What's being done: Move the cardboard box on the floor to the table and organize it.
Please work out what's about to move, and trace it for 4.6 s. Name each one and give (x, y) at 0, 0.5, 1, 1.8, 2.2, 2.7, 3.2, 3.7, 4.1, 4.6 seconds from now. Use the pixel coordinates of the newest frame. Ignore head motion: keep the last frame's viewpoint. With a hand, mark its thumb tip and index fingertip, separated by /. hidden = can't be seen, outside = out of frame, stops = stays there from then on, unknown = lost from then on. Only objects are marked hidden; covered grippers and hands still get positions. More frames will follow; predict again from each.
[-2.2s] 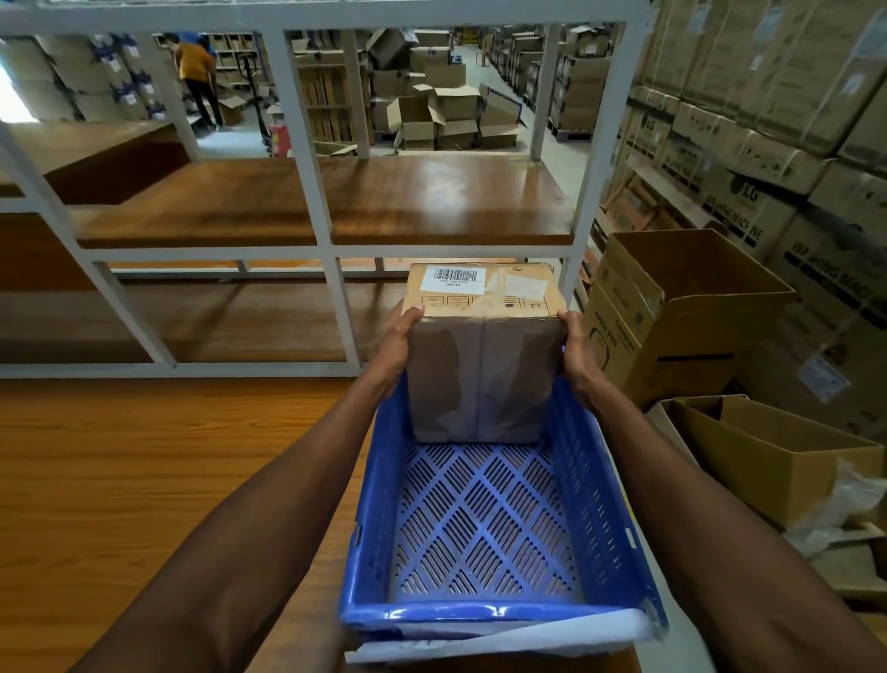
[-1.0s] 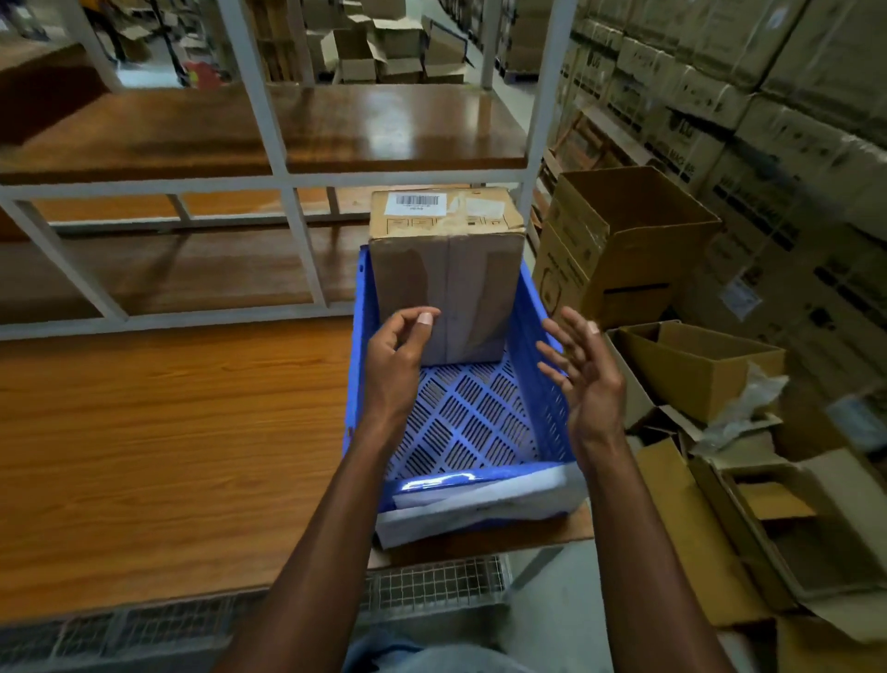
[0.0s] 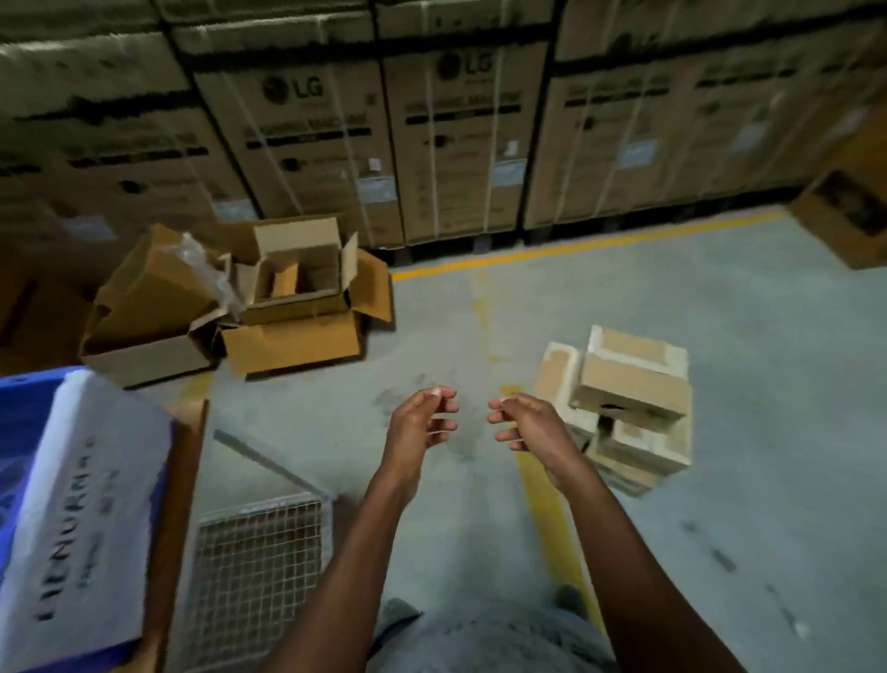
torn PICO cardboard box: (635, 377) (635, 377) (635, 377) (635, 377) (632, 373) (639, 372) (688, 335) (643, 326) (557, 487) outside
left hand: (438, 395)/(457, 399) (619, 459)/(635, 471) (637, 389)/(648, 400) (609, 350)/(607, 351) (615, 349)/(601, 351) (622, 344)/(606, 349) (658, 314)/(630, 316) (616, 344)/(565, 342) (532, 608)/(443, 606) outside
right hand: (504, 404)/(490, 409) (736, 489)/(720, 497) (768, 426)/(757, 439) (706, 370)/(703, 377) (671, 360)/(674, 365) (682, 351)/(677, 362) (749, 297)/(740, 298) (702, 250)/(672, 248) (622, 376)/(564, 350) outside

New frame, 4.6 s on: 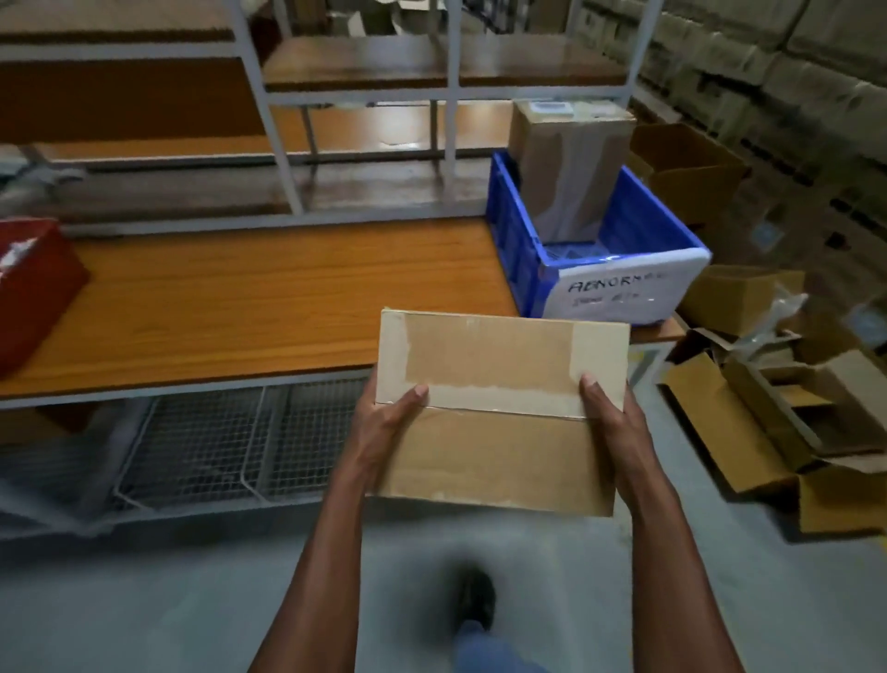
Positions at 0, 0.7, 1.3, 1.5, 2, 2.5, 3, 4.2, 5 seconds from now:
torn PICO cardboard box: (499, 412) (414, 283) (386, 235) (389, 227) (395, 205) stops
left hand: (428, 386)/(408, 365) (362, 273)/(344, 277) (359, 226)/(334, 214) (364, 224)/(337, 210) (377, 217)/(360, 195) (392, 229)/(379, 199) (394, 237)/(387, 210) (403, 244)/(391, 235) (405, 235)/(392, 228)
right hand: (591, 371)/(593, 358) (462, 253)/(469, 262) (422, 206)/(452, 222) (422, 207)/(448, 189) (428, 205)/(432, 193) (418, 225)/(420, 187) (415, 228)/(418, 194) (400, 230)/(404, 221) (407, 230)/(404, 230)

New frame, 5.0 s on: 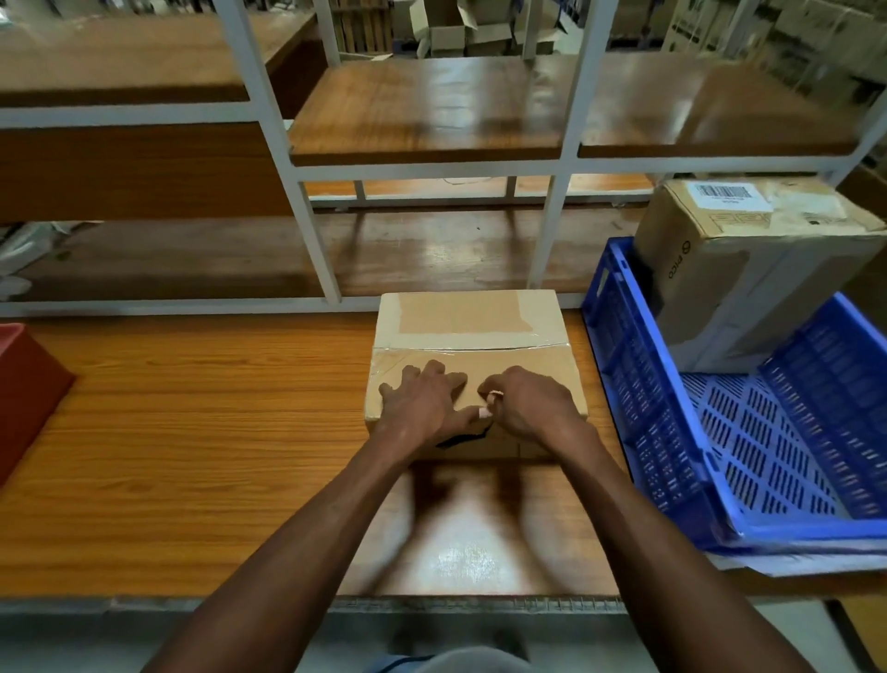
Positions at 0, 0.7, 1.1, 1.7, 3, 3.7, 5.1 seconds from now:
torn PICO cardboard box: (474, 373) (474, 373) (480, 377) (482, 358) (481, 360) (484, 364) (480, 417)
left hand: (483, 410)/(462, 380) (426, 433)/(422, 374) (437, 364)/(413, 314) (454, 327)/(448, 309) (482, 374)/(472, 334) (417, 381)/(414, 325) (470, 398)/(458, 339)
right hand: (487, 401)/(480, 390) (533, 443)/(543, 380) (533, 363)/(550, 316) (509, 329)/(514, 308) (495, 374)/(495, 337) (545, 389)/(574, 331) (511, 425)/(510, 350)

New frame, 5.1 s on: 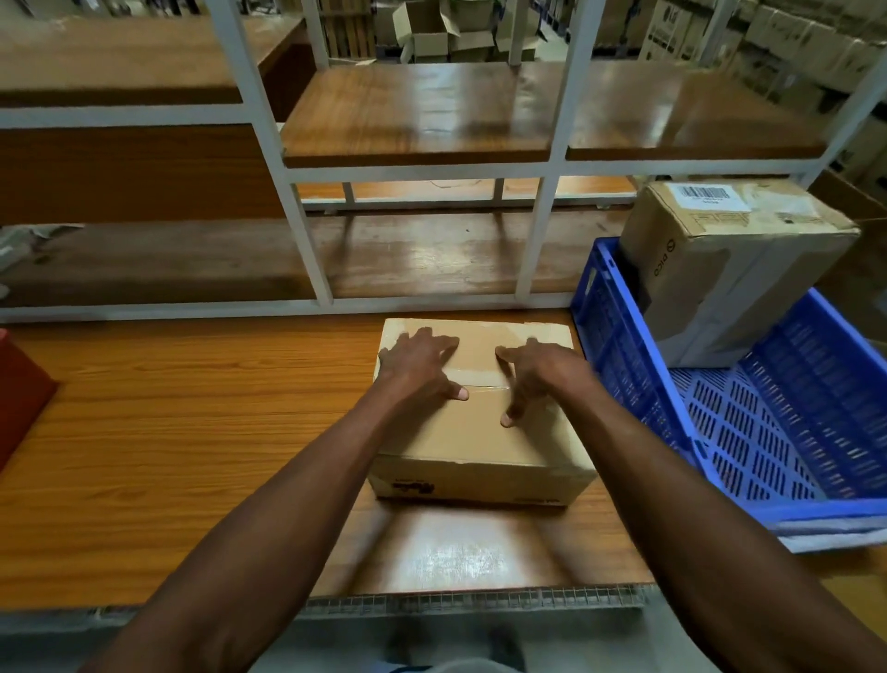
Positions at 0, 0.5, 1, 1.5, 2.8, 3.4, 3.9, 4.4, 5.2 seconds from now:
torn PICO cardboard box: (480, 412) (480, 412) (480, 412) (480, 412) (491, 388) (493, 385) (493, 385) (496, 386) (486, 388)
left hand: (466, 394)/(453, 337) (472, 418)/(461, 349) (456, 433)/(463, 398) (464, 453)/(461, 405) (450, 336)/(432, 308) (496, 365)/(470, 340) (504, 397)/(477, 331) (479, 416)/(452, 360) (471, 390)/(444, 282)
right hand: (507, 420)/(504, 347) (499, 437)/(493, 365) (488, 437)/(515, 375) (493, 456)/(507, 409) (518, 347)/(533, 316) (503, 337)/(524, 309) (502, 365)/(514, 332) (547, 408)/(556, 365) (525, 323)/(544, 294)

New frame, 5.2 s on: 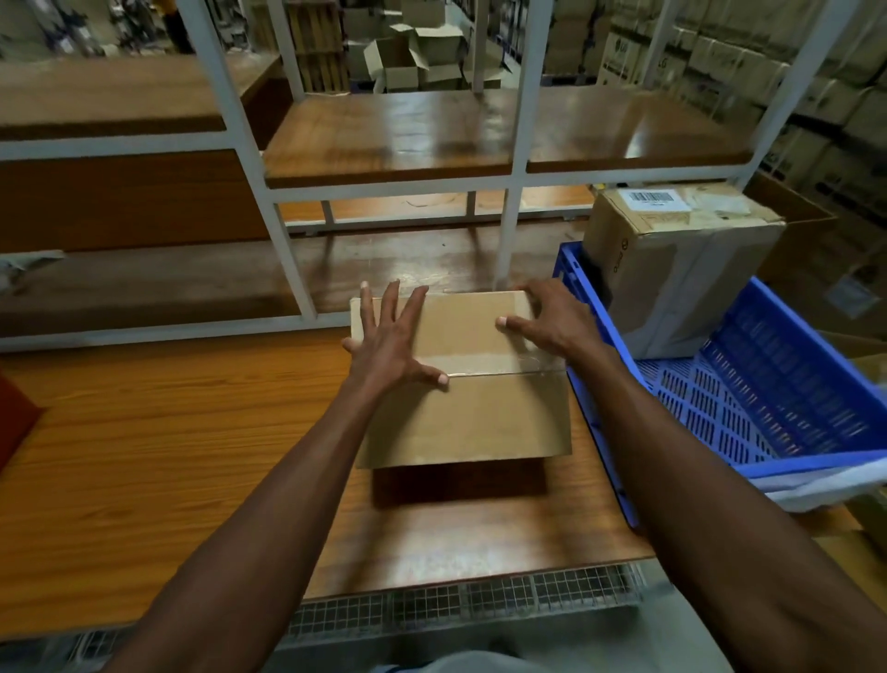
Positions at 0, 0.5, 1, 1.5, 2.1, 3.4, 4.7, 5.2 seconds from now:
torn PICO cardboard box: (464, 377) (459, 396) (455, 396) (455, 396) (455, 396) (452, 386) (454, 338) (466, 352)
left hand: (451, 383)/(421, 285) (445, 383)/(421, 307) (446, 378)/(424, 333) (450, 389)/(430, 345) (461, 411)/(449, 373) (432, 441)/(436, 385) (424, 333)/(395, 294) (390, 291)/(393, 282)
right hand: (498, 318)/(514, 292) (491, 352)/(511, 300) (475, 387)/(485, 345) (473, 402)/(480, 360) (478, 403)/(494, 377) (519, 432)/(553, 374) (443, 376)/(441, 325) (506, 299)/(512, 275)

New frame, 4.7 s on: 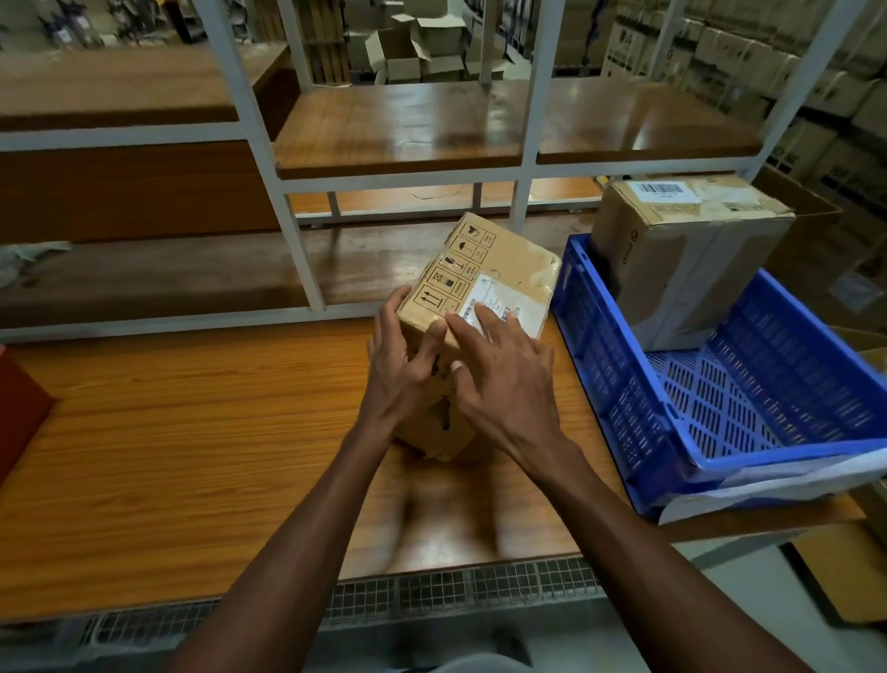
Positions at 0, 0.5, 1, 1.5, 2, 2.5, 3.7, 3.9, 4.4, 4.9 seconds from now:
torn PICO cardboard box: (471, 326) (480, 341) (484, 337) (473, 333) (473, 333) (473, 333) (473, 333) (479, 334) (471, 337) (482, 370)
left hand: (441, 322)/(411, 284) (404, 281)/(406, 273) (450, 292)/(454, 267) (444, 293)/(446, 261) (469, 304)/(471, 278) (447, 288)/(458, 265) (466, 320)/(450, 290) (451, 347)/(415, 291) (412, 378)/(401, 362) (401, 322)/(414, 331)
right hand: (459, 364)/(456, 314) (520, 288)/(525, 266) (512, 276)/(523, 276) (473, 281)/(490, 264) (477, 298)/(492, 283) (495, 291)/(504, 290) (536, 298)/(546, 263) (525, 362)/(565, 322) (527, 396)/(538, 364) (568, 345)/(548, 333)

